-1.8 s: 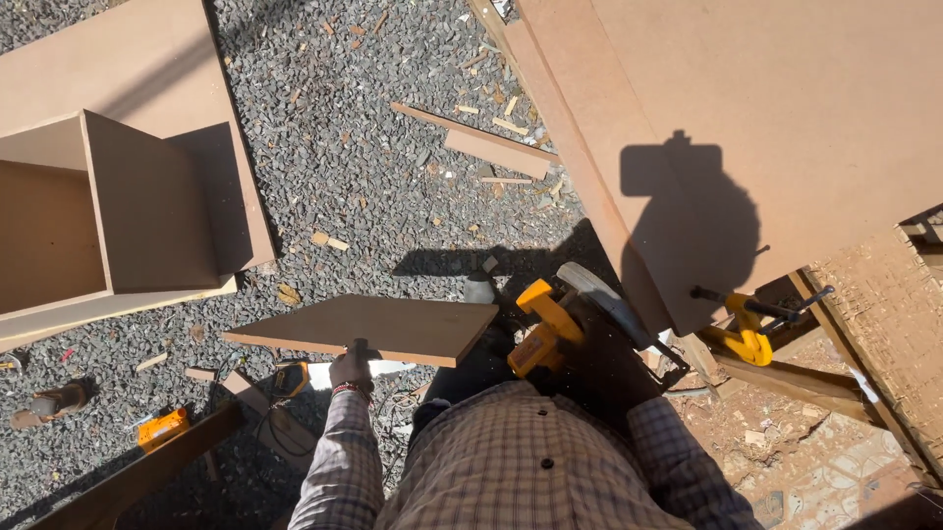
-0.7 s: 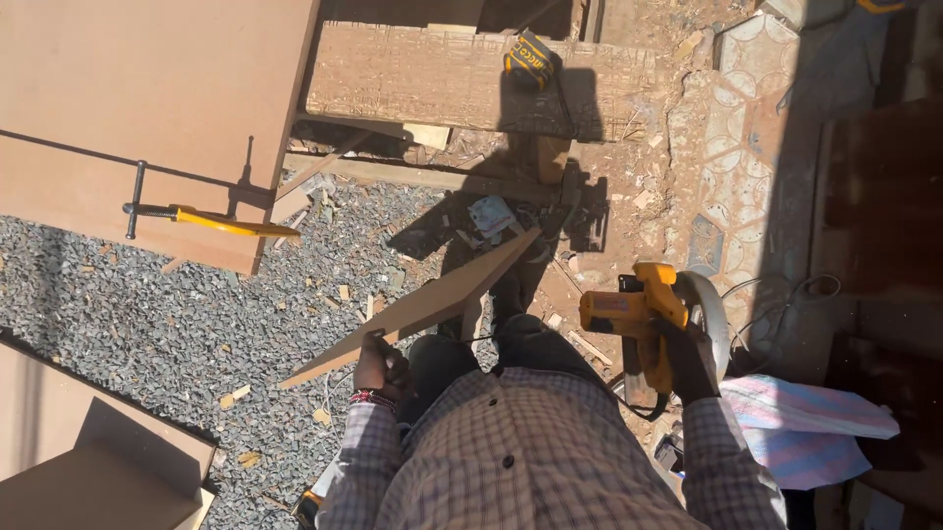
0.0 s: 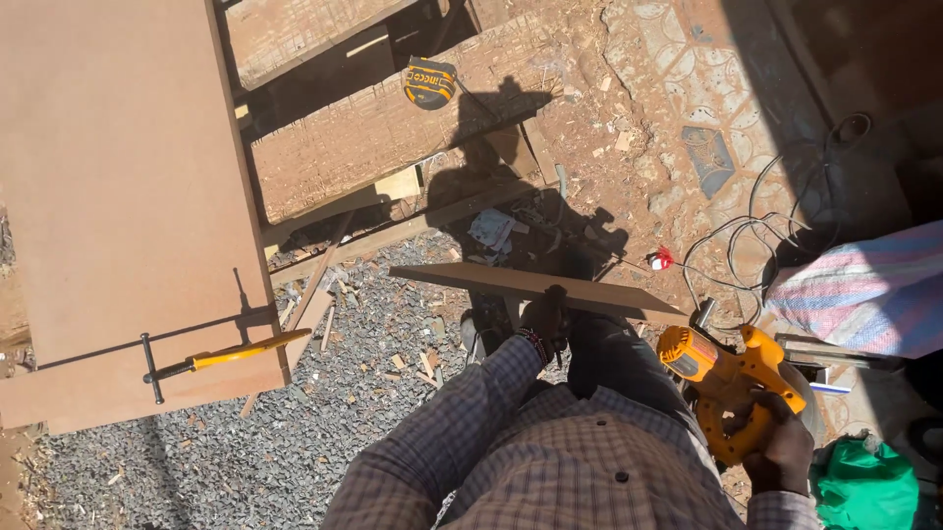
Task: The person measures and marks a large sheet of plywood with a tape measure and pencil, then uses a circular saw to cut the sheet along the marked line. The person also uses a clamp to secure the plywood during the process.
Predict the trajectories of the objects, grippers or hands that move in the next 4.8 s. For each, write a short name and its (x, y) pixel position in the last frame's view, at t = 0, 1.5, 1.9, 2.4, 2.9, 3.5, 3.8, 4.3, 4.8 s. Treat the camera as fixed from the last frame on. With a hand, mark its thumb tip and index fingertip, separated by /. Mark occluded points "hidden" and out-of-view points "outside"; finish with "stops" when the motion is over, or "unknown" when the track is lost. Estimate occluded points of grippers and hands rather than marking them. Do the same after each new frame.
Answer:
small cut plywood panel: (533, 286) (544, 92) (569, 89) (569, 89) (569, 89) (569, 89) (569, 89) (569, 89) hidden
orange circular saw: (734, 389) (697, 318) (699, 264) (618, 175) (510, 231) (493, 268) (498, 299) (499, 312) (492, 388)
left hand: (561, 287)/(560, 309) (499, 197)/(481, 201) (563, 322)/(560, 332) (680, 270)/(666, 243) (593, 273)/(606, 276) (528, 287)/(522, 297) (497, 312)/(491, 312) (585, 374)/(586, 372) (541, 347)/(520, 352)
right hand: (750, 449)/(752, 392) (686, 347)/(682, 348) (694, 288)/(692, 291) (616, 205)/(628, 214) (507, 232)/(503, 227) (520, 207)/(520, 207) (736, 119)/(736, 123) (718, 137)/(716, 139) (448, 161)/(411, 109)

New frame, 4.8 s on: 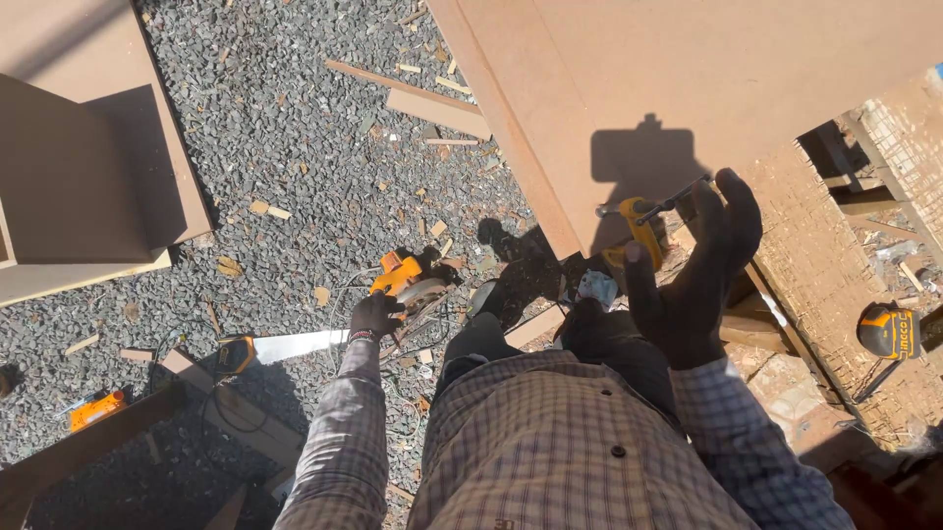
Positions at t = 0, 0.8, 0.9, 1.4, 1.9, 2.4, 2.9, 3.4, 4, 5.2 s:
yellow C-clamp: (641, 228) (454, 305) (448, 288) (450, 236) (499, 233) (527, 214) (664, 233) outside outside outside
narrow straightedge board: (533, 103) (533, 103) (533, 103) (533, 103) (533, 103) (533, 103) (533, 103) (533, 103) (591, 12) outside
large plywood sheet: (707, 74) (707, 74) (707, 74) (707, 74) (707, 74) (707, 74) (707, 74) (707, 74) outside hidden
red pencil: hidden (287, 335) (278, 342) (310, 282) (374, 190) (547, 215) (384, 200) (359, 212) (429, 194) hidden
left hand: (402, 320)/(390, 299) (231, 322)/(276, 306) (214, 336)/(259, 313) (318, 270)/(332, 249) (385, 180)/(403, 172) (539, 228)/(549, 205) (406, 197)/(418, 223) (388, 208)/(331, 209) (480, 218)/(419, 201) unknown
right hand: (637, 242)/(703, 187) (400, 324)/(458, 296) (385, 320)/(444, 288) (397, 235)/(386, 274) (523, 206)/(557, 252) (555, 257)/(549, 237) (594, 265)/(601, 271) (897, 182)/(917, 189) (566, 166)/(556, 186) (931, 307)/(907, 333)

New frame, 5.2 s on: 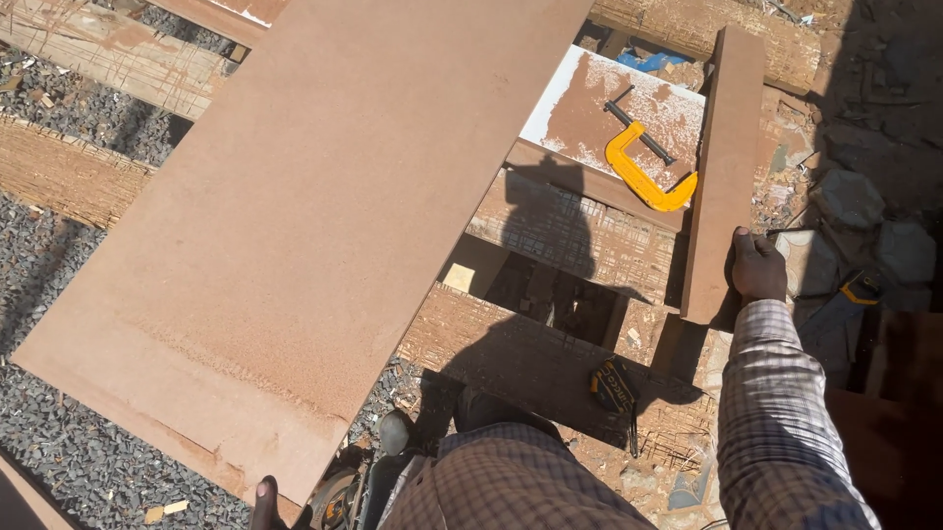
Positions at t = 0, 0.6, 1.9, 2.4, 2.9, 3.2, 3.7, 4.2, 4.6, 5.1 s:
narrow straightedge board: (725, 169) (697, 225) stops
large plywood sheet: hidden (352, 188) (313, 304) (323, 268) (201, 347) (162, 326) (223, 239) (257, 170) (256, 98) (282, 74)
right hand: (741, 228)/(746, 253) (497, 251)/(496, 265) (429, 291)/(468, 277) (388, 205)/(431, 190) (401, 428)/(412, 411) (415, 401)/(421, 387) (506, 254)/(508, 259) (556, 169)/(541, 156) (539, 64)/(529, 53) (530, 217)/(532, 243)

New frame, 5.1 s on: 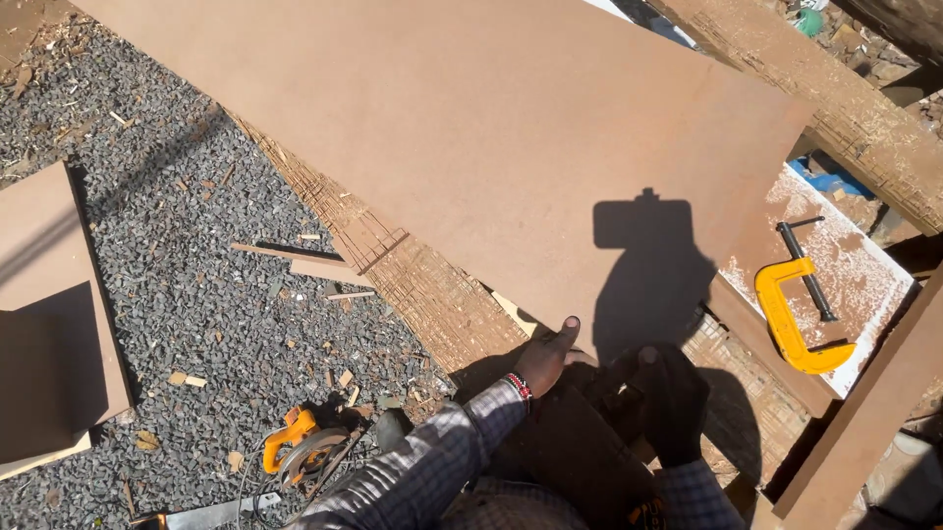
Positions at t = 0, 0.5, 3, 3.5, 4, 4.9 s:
yellow C-clamp: (797, 309) (797, 309) (797, 309) (797, 309) (797, 309) (712, 207)
large plywood sheet: (486, 125) (504, 125) (357, 139) (443, 165) (399, 130) (328, 252)
left hand: (577, 315)/(584, 346) (617, 259)/(622, 288) unknown
right hand: (645, 340)/(634, 362) (629, 272)/(589, 278) (542, 191)/(539, 205) (594, 220)/(606, 223) (627, 145)/(628, 139) (712, 250)/(742, 246)

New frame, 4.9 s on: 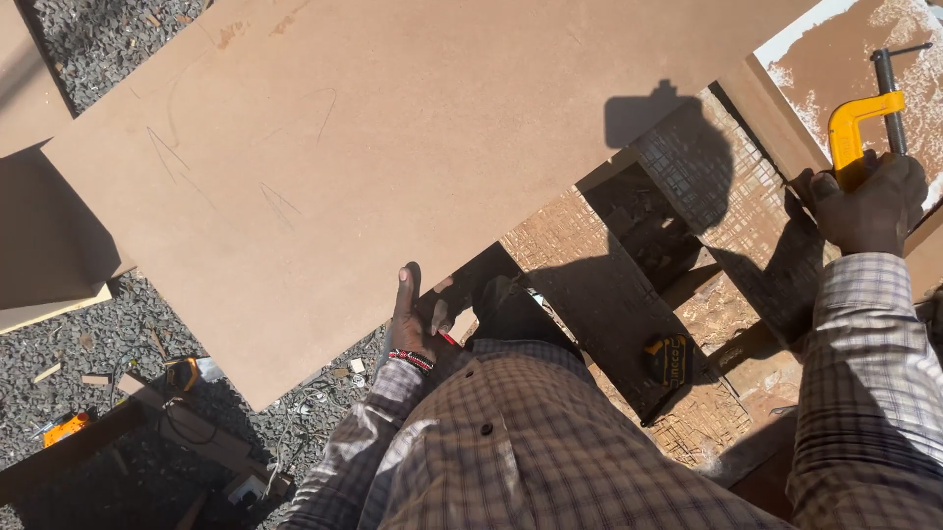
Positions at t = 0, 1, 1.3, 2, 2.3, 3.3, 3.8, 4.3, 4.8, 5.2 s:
yellow C-clamp: (860, 130) (714, 160) (684, 157) (706, 28) (644, 72) stops
large plywood sheet: (383, 147) (443, 87) (447, 109) (448, 132) (401, 144) (399, 197) stops
yellow and black tape measure: (667, 359) hidden hidden hidden hidden (500, 324) (456, 357) (415, 320) (366, 329) (443, 262)
red pencil: (448, 340) (405, 367) (418, 357) (376, 413) (341, 448) hidden hidden hidden hidden hidden
left hand: (403, 279)/(415, 283) (361, 294)/(388, 342) (379, 284)/(391, 312) (334, 350)/(340, 371) (289, 376)/(302, 379) (496, 311)/(515, 324) (463, 342)/(470, 338) (381, 306)/(410, 299) (347, 334)/(391, 323) (336, 338)/(383, 329)
right hand: (816, 180)/(856, 179) (736, 154)/(749, 155) (722, 137)/(729, 132) (715, 60)/(719, 35) (689, 101)/(725, 83) (497, 358)/(497, 314) (478, 297)/(479, 289) (422, 347)/(395, 303) (384, 337)/(353, 313) (464, 272)/(437, 246)

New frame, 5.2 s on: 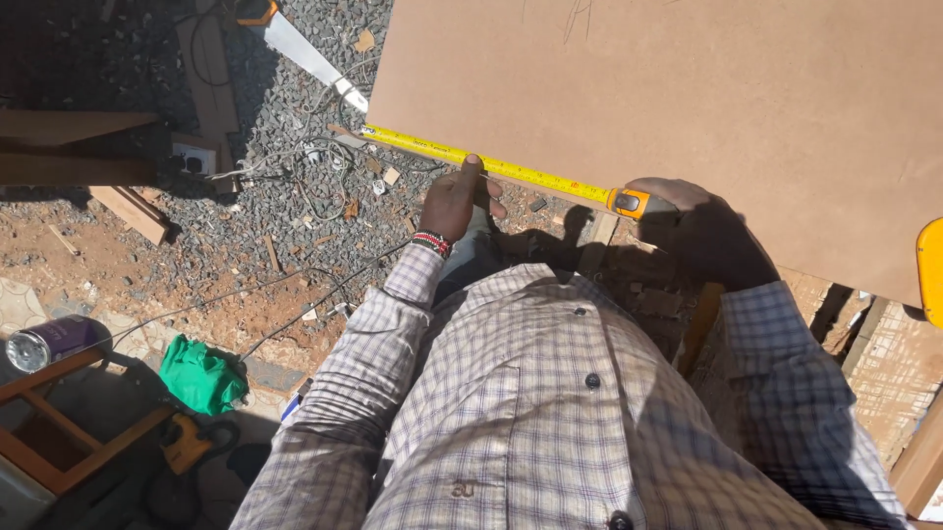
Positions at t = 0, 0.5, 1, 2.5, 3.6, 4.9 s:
yellow and black tape measure: (642, 208) (791, 264) (780, 256) (543, 172) (595, 231) (581, 229)
red pencil: hidden hidden hidden (488, 103) (553, 140) (856, 204)
left hand: (473, 157)/(502, 193) (473, 150)/(498, 187) (524, 160)/(537, 196) (558, 202)/(572, 167) (626, 197)/(625, 192) (613, 206)/(625, 206)
right hand: (629, 231)/(626, 188) (774, 278)/(786, 240) (770, 272)/(777, 240) (708, 213)/(708, 212) (710, 215)/(720, 225) (827, 207)/(817, 175)

